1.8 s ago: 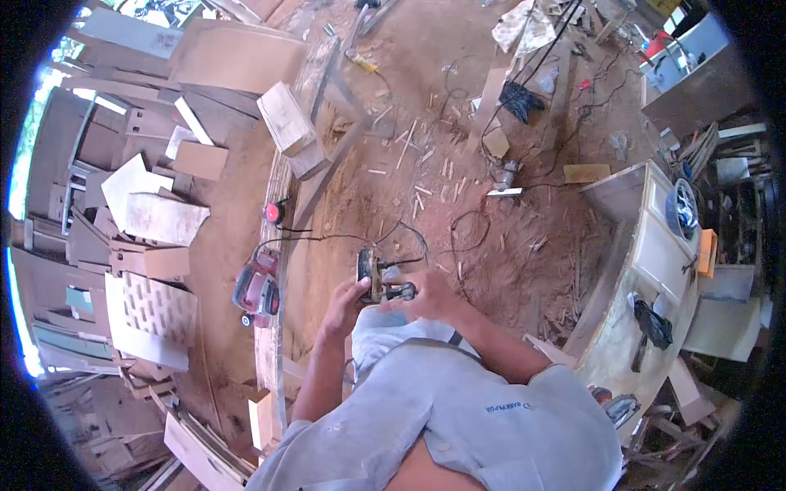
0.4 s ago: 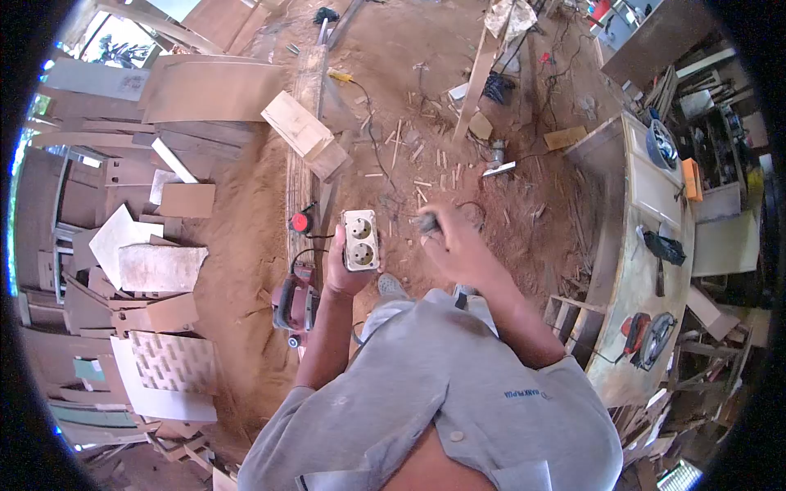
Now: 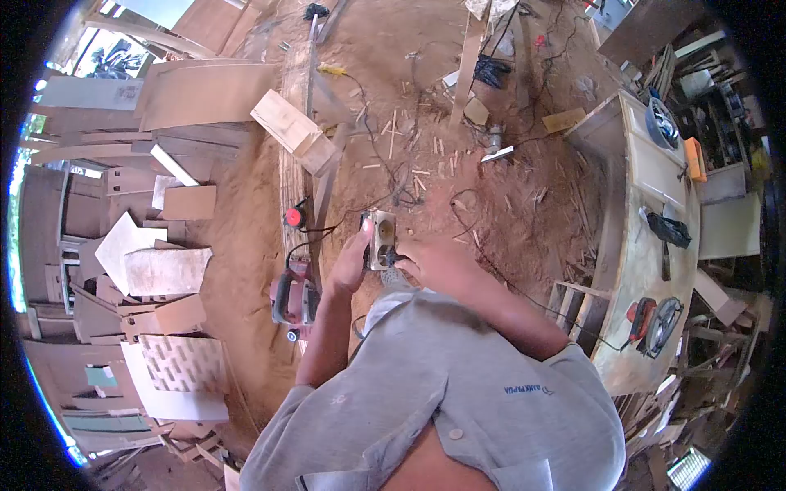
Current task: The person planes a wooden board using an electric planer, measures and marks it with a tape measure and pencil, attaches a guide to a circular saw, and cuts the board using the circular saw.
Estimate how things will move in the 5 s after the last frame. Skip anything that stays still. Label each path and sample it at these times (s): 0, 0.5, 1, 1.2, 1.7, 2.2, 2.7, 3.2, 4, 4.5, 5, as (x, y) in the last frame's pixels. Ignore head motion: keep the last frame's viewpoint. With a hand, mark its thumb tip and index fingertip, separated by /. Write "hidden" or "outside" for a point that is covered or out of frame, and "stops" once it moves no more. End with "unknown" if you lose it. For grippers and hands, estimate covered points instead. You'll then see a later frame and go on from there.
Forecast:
white double power socket: (381, 239) (384, 240) (398, 221) (395, 211) (401, 181) stops
black power plug with cord: (391, 257) (395, 260) (411, 237) (410, 221) hidden hidden hidden hidden hidden hidden hidden
red and grey circular saw: (653, 325) (653, 325) (653, 325) (653, 325) (655, 323) (649, 326) (631, 305) (542, 250) (452, 229) (515, 224) (561, 234)
left hand: (364, 220)/(390, 229) (383, 224)/(394, 240) (411, 211)/(405, 221) (405, 204)/(399, 212) (482, 231)/(475, 219) (439, 271)/(428, 260) (452, 270)/(447, 259) (505, 257)/(496, 244) (447, 272)/(438, 247) (511, 264)/(504, 240) (566, 273)/(552, 256)
right hand: (398, 267)/(406, 254) (398, 267)/(401, 259) (410, 249)/(415, 236) (495, 262)/(501, 250) (630, 323)/(644, 320) (632, 309)/(648, 306) (625, 296)/(634, 292) (555, 280)/(550, 256) (444, 265)/(435, 242) (537, 270)/(516, 243) (595, 277)/(575, 256)

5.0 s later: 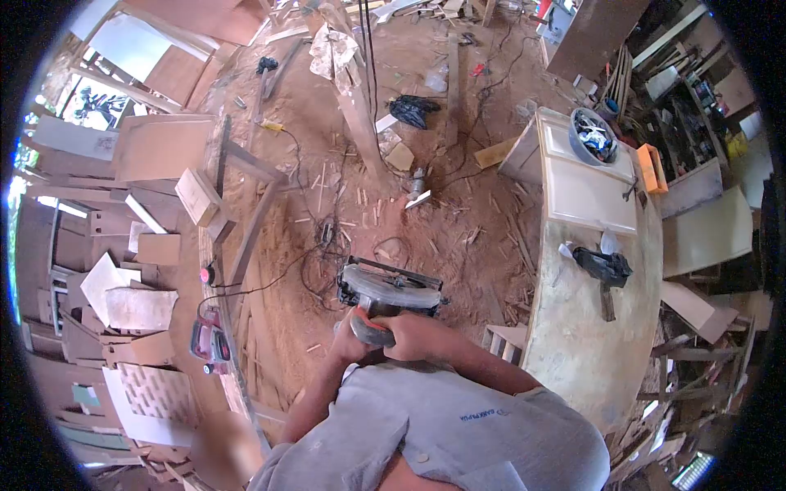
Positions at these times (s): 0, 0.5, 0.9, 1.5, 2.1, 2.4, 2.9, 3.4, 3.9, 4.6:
red and grey circular saw: (386, 298) (341, 316) (287, 344) (220, 405) (211, 447) (217, 446) (208, 427) (209, 422) (214, 410) (211, 404)
dark red electric planer: (212, 342) (212, 342) (212, 342) (212, 342) (212, 342) (212, 342) (212, 342) (212, 342) (211, 348) (207, 312)
left hand: (387, 340)/(374, 321) (366, 347)/(351, 330) (333, 364)/(321, 348) (270, 417)/(254, 396) (245, 446)/(238, 438) (248, 438)/(247, 438) (230, 412)/(228, 417) (223, 411)/(224, 414) (228, 408)/(232, 416) (229, 401)/(223, 419)
right hand: (390, 351)/(372, 327) (364, 356)/(348, 342) (319, 383)/(303, 368) (261, 435)/(249, 418) (247, 458)/(238, 451) (238, 449)/(231, 447) (215, 423)/(213, 423) (216, 410)/(209, 409) (191, 352)/(180, 349) (187, 294)/(181, 297)

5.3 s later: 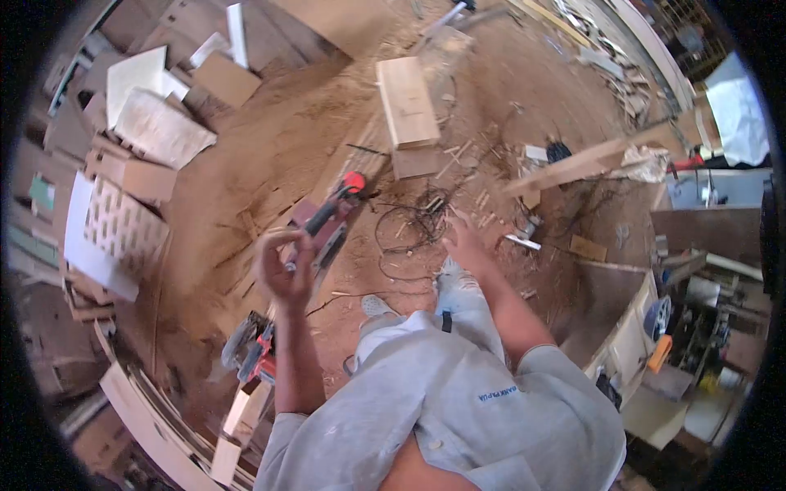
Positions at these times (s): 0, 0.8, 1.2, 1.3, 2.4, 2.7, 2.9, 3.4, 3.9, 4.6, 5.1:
saw guide, wooden strip with metal rod: hidden hidden hidden hidden outside outside outside outside outside outside (614, 7)
left hand: (303, 242)/(293, 237) (668, 29)/(669, 26) outside outside outside outside outside outside outside outside (605, 6)/(606, 10)
right hand: (444, 241)/(447, 218) (524, 119)/(523, 119) (557, 96)/(557, 101) (560, 95)/(560, 101) outside outside outside outside outside outside (597, 1)/outside

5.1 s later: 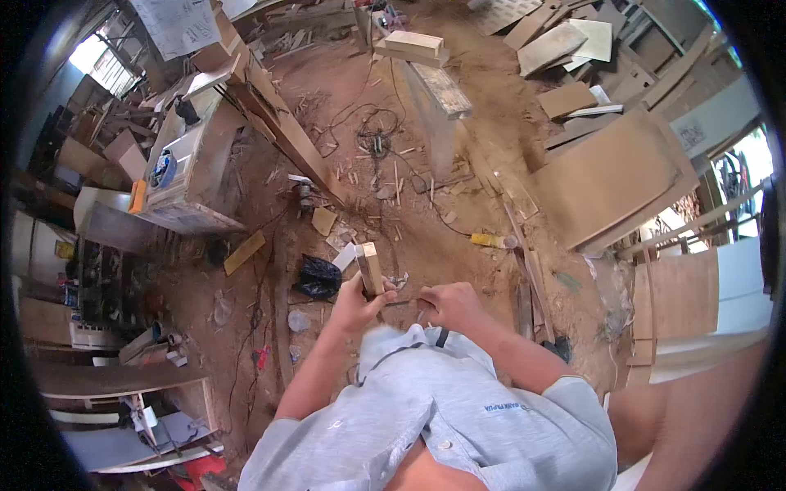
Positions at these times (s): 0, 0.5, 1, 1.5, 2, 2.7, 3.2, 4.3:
saw guide, wooden strip with metal rod: (373, 280) (365, 119) (323, 48) (302, 20) (284, 20) outside outside outside
left hand: (393, 293)/(384, 279) (376, 141)/(369, 134) (324, 65)/(321, 67) (299, 38)/(297, 42) (280, 25)/(279, 29) outside outside outside
right hand: (419, 307)/(426, 300) (401, 135)/(409, 137) (360, 52)/(363, 55) (333, 18)/(332, 20) outside/(342, 2) outside stops

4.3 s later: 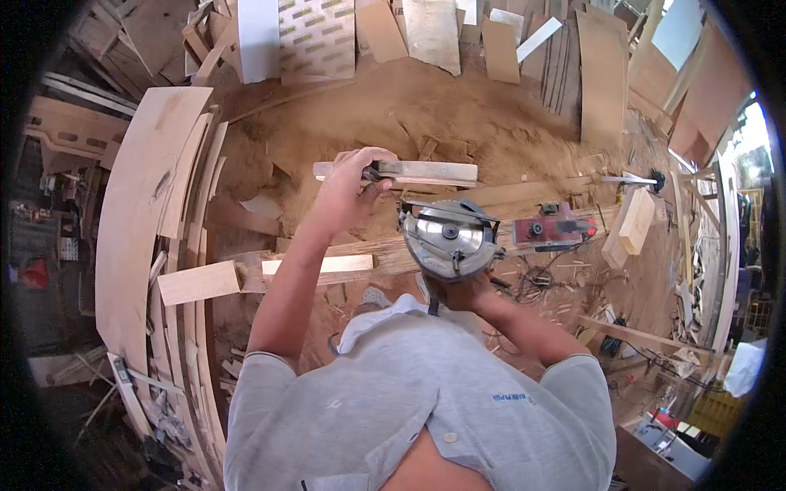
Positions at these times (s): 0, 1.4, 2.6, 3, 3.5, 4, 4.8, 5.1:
red and grey circular saw: (448, 242) (446, 252) (444, 256) (445, 258) (447, 261) (445, 257) (449, 260) (455, 263)
saw guide, wooden strip with metal rod: (399, 172) (413, 170) (422, 196) (426, 200) (424, 201) (423, 199) (412, 186) (414, 188)
left hand: (390, 184)/(389, 159) (406, 182)/(409, 158) (414, 209)/(430, 187) (416, 211)/(436, 191) (416, 211)/(435, 191) (415, 210)/(431, 190) (416, 179)/(402, 167) (420, 182)/(404, 171)
right hand: (436, 283)/(428, 262) (440, 297)/(434, 278) (436, 300)/(433, 280) unknown

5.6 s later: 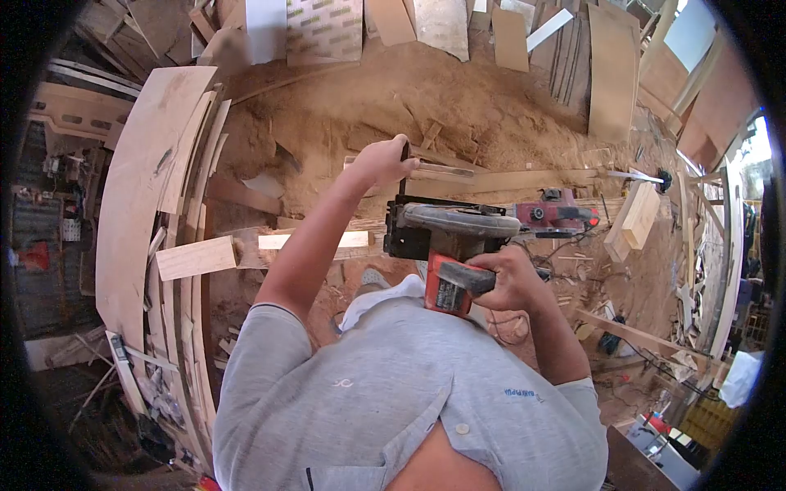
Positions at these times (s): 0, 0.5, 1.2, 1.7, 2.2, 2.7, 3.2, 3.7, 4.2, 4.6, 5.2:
red and grey circular saw: (452, 242) (456, 241) (463, 245) (486, 241) (493, 258) (491, 259) (462, 247) (393, 256) (384, 254) (379, 252) (392, 256)
saw guide, wooden strip with metal rod: (411, 168) (418, 164) (428, 164) (444, 102) (444, 139) (447, 173) (409, 183) (345, 218) (338, 225) (334, 223) (343, 218)
left hand: (416, 164)/(401, 149) (422, 158)/(408, 150) (434, 161)/(426, 147) (459, 85)/(443, 66) (450, 132)/(433, 105) (448, 168)/(442, 147) (403, 254)/(411, 257) (364, 270)/(369, 270) (337, 270)/(337, 269) (309, 237)/(311, 247) (346, 269)/(350, 265)
right hand: (474, 299)/(467, 270) (475, 301)/(468, 270) (480, 302)/(476, 274) (519, 308)/(507, 285) (520, 335)/(512, 303) (518, 331)/(509, 306) (485, 298)/(483, 270) (409, 288)/(410, 266) (393, 293)/(395, 271) stops

